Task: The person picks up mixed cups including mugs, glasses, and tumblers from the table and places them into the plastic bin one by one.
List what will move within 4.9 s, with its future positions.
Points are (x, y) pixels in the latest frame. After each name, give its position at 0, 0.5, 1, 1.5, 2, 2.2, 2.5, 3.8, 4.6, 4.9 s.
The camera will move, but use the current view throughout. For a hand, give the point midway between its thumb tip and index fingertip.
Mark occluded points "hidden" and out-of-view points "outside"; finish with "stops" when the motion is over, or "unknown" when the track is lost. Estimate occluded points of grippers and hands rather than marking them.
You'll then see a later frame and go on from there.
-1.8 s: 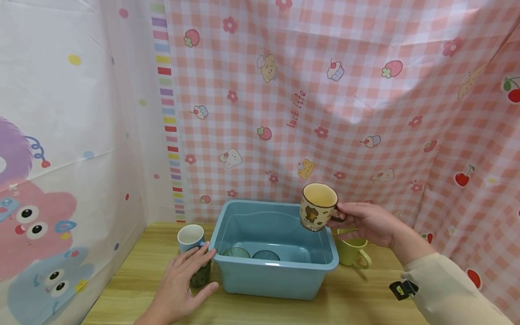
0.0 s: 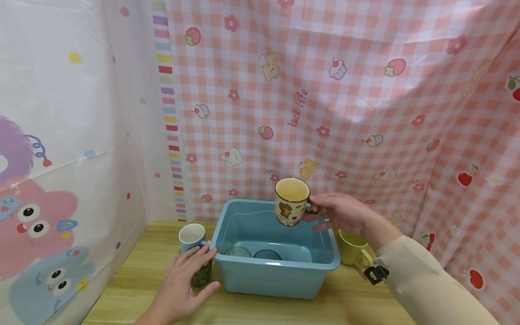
cream mug with bear print: (291, 201) (286, 197) (277, 195) (268, 194) (261, 194) (258, 194) (255, 196) (246, 214) (244, 227) (247, 232)
right hand: (309, 203) (303, 198) (295, 196) (285, 194) (278, 193) (275, 193) (270, 194) (262, 209) (257, 219) (259, 224)

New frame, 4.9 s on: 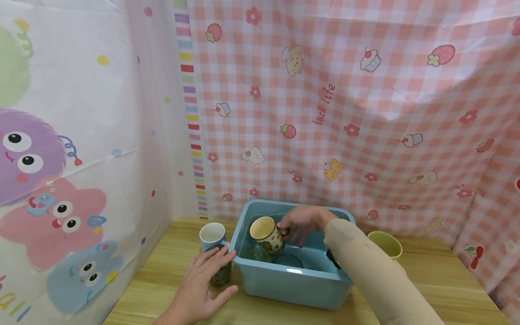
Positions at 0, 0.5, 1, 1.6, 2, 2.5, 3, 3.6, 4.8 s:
right hand: (280, 226) (281, 229) (284, 233) (285, 232) (280, 233) (276, 231) (276, 228) (280, 220) (287, 189)

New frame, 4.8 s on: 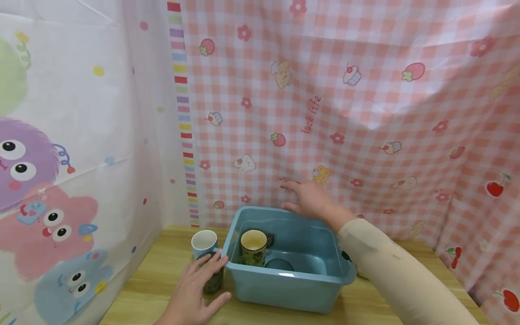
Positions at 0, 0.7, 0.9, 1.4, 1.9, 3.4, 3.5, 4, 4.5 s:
right hand: (278, 194) (302, 187) (313, 185) (340, 179) (375, 186) (383, 246) (381, 251) (378, 259) (377, 266)

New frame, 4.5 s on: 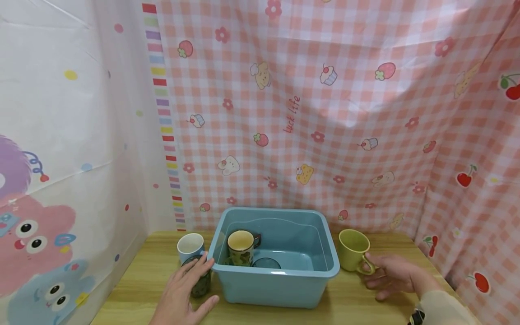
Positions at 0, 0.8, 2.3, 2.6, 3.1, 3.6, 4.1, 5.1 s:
yellow-green mug: (353, 250) (353, 249) (351, 220) (350, 214) (346, 209) (342, 203) (333, 200) (314, 198)
right hand: (360, 259) (366, 249) (368, 223) (364, 216) (364, 211) (361, 207) (351, 203) (333, 200)

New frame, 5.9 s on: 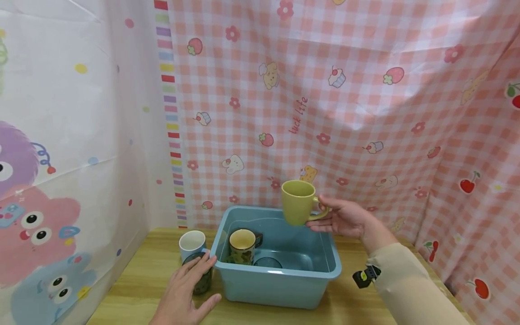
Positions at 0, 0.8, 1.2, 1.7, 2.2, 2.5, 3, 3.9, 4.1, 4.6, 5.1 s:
yellow-green mug: (298, 202) (283, 220) (279, 226) (276, 235) (273, 239) (275, 242) (277, 247) (280, 246) (280, 246) (274, 245) (273, 245)
right hand: (318, 201) (299, 212) (294, 219) (287, 227) (283, 231) (287, 237) (288, 239) (294, 245) (293, 244) (289, 243) (286, 251)

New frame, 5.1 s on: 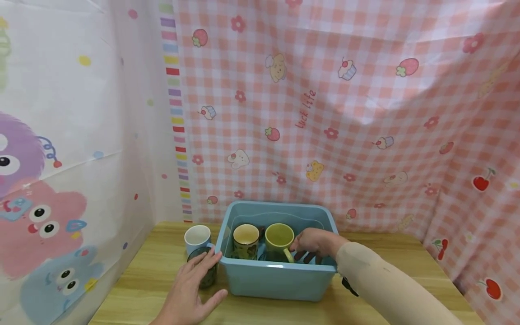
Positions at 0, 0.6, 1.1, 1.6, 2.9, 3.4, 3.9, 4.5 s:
right hand: (291, 247) (289, 250) (288, 252) (292, 232) (338, 231) (342, 241) (339, 245) (336, 248)

